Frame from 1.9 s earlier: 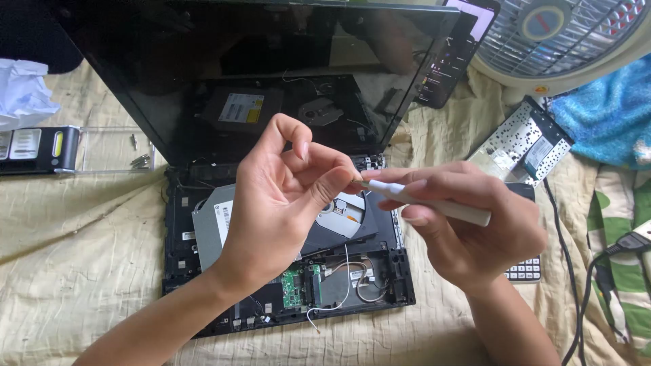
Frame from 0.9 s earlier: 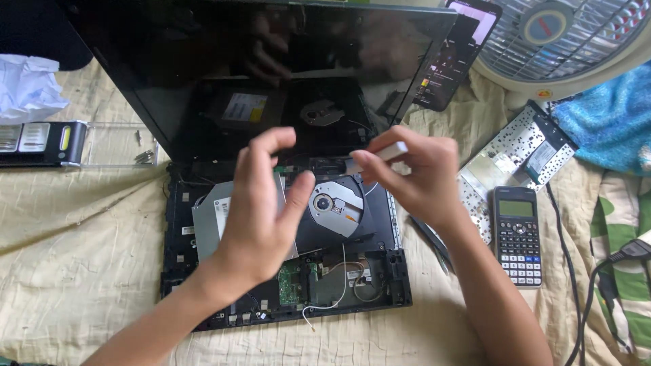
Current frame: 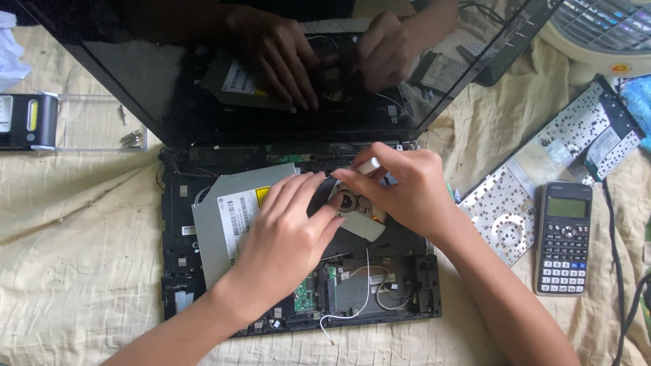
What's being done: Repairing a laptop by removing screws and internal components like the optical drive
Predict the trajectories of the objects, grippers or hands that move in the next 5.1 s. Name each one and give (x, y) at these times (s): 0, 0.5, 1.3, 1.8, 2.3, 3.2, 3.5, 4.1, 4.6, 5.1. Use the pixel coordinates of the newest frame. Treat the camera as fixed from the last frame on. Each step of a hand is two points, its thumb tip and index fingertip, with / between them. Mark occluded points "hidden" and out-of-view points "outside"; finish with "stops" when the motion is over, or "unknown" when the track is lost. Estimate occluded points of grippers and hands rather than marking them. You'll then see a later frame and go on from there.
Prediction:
white precision screwdriver: (363, 170) (359, 175) (354, 175) (352, 167) (334, 157) hidden hidden hidden hidden (322, 155)
silver optical drive with open black tray: (290, 220) (286, 223) (296, 229) (282, 231) (278, 235) (277, 230) (279, 227) (271, 213) (273, 219) (276, 217)
left hand: (338, 222)/(337, 199) (333, 217)/(337, 198) (352, 179)/(348, 173) (346, 172)/(349, 172) (345, 178)/(346, 177) (348, 170)/(353, 177) (340, 168)/(337, 179) (328, 187)/(332, 152) (325, 170)/(318, 178) (320, 181)/(308, 186)
right hand: (339, 175)/(360, 173) (332, 177)/(366, 180) (356, 181)/(351, 165) (335, 167)/(345, 149) (349, 170)/(339, 171) (339, 159)/(368, 172) (362, 174)/(353, 172) (339, 163)/(347, 164) (340, 150)/(345, 156) (344, 187)/(343, 187)

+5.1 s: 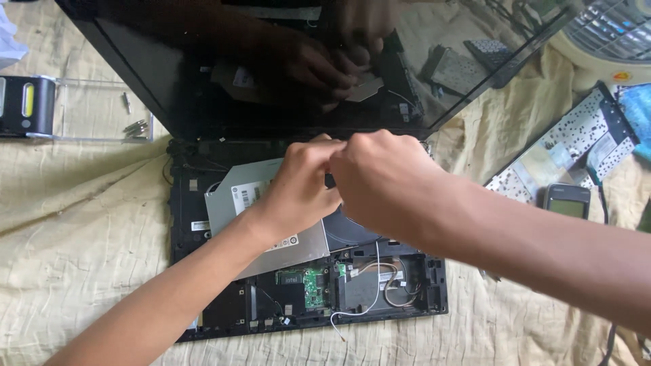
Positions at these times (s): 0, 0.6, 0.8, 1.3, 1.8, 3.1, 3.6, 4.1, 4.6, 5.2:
left hand: (343, 179)/(333, 183) (335, 174)/(334, 184) (340, 175)/(344, 179) (337, 172)/(335, 183) (325, 173)/(338, 176) (356, 176)/(357, 181) (333, 172)/(338, 185) (343, 169)/(344, 175) (331, 171)/(336, 186) (355, 170)/(343, 184)
right hand: (368, 185)/(366, 185) (373, 168)/(395, 196) (377, 174)/(376, 183) (365, 159)/(378, 175) (356, 175)/(358, 187) (394, 176)/(396, 194) (384, 159)/(399, 191) (376, 151)/(380, 170) (376, 164)/(400, 196) (395, 166)/(398, 179)

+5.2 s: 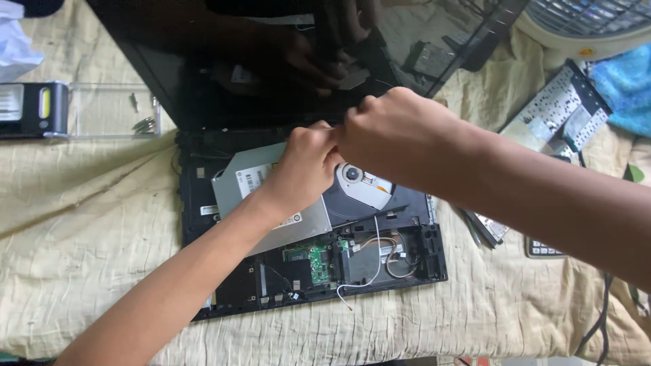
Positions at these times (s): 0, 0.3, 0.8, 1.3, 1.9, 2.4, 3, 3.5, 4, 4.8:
white precision screwdriver: hidden hidden (372, 141) (456, 191) (439, 199) (456, 249) (445, 227) (445, 226) (446, 226) (445, 232)
left hand: (346, 147)/(336, 160) (345, 147)/(332, 161) (358, 157)/(355, 150) (164, 207)/(157, 194) (188, 180)/(188, 181) (452, 233)/(440, 231) (409, 201)/(412, 205) (407, 201)/(411, 205) (409, 203)/(409, 205) (427, 217)/(422, 215)
right hand: (381, 137)/(385, 148) (365, 147)/(382, 156) (390, 153)/(396, 164) (460, 189)/(447, 193) (446, 203)/(435, 205) (478, 259)/(450, 244) (459, 236)/(441, 226) (457, 234)/(441, 227) (456, 234)/(442, 227) (463, 232)/(433, 253)

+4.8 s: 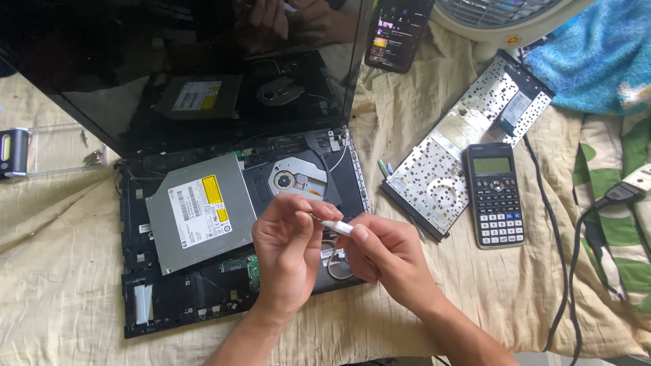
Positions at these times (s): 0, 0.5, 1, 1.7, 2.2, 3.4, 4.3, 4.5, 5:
white precision screwdriver: (346, 230) (358, 211) (272, 164) (272, 165) (276, 167) (273, 170) (266, 174) (263, 178) hidden
left hand: (307, 215)/(311, 214) (200, 177)/(220, 172) (266, 190)/(276, 167) (270, 179)/(267, 172) (274, 181)/(272, 174) (276, 186)/(281, 173) (273, 185)/(275, 186) (280, 194)/(274, 180) (277, 190)/(275, 176)
right hand: (357, 228)/(340, 251) (358, 220)/(350, 220) (260, 173)/(269, 173) (260, 177)/(267, 170) (256, 174)/(298, 175) (251, 168)/(282, 171) (277, 177)/(273, 173) (257, 169)/(284, 175) (264, 176)/(284, 179)

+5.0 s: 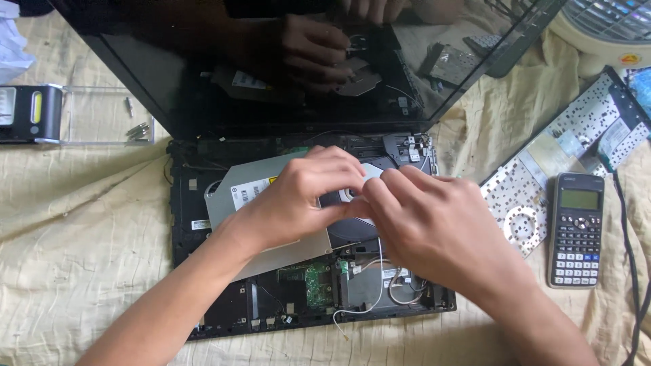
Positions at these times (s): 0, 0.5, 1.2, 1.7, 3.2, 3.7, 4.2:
white precision screwdriver: hidden hidden (364, 202) (368, 201) (351, 201) (357, 193) (355, 195)
left hand: (370, 215)/(367, 197) (372, 222)/(377, 188) (376, 225)/(367, 201) (361, 214)/(368, 204) (332, 205)/(331, 200) (332, 209)/(338, 194) (329, 200)/(334, 202)
right hand: (359, 198)/(382, 205) (371, 199)/(379, 185) (390, 202)/(390, 209) (378, 209)/(377, 206) (328, 209)/(367, 215) (336, 200)/(363, 205) (336, 202)/(361, 209)

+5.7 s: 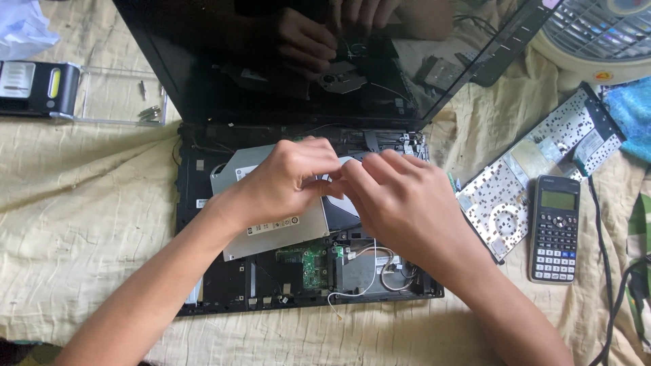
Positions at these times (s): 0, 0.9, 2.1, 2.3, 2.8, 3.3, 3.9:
white precision screwdriver: (334, 178) (341, 185) (357, 181) (339, 185) (350, 187) (336, 180) (337, 190)
left hand: (351, 188)/(330, 190) (346, 183)/(329, 197) (354, 189)/(352, 185) (343, 180)/(329, 196) (345, 191)/(352, 194) (349, 192)/(346, 188) (338, 190)/(336, 196)
right hand: (337, 179)/(359, 187) (364, 187)/(358, 187) (338, 189)/(370, 187) (357, 189)/(349, 189) (361, 191)/(359, 192) (349, 179)/(368, 197) (336, 206)/(343, 192)

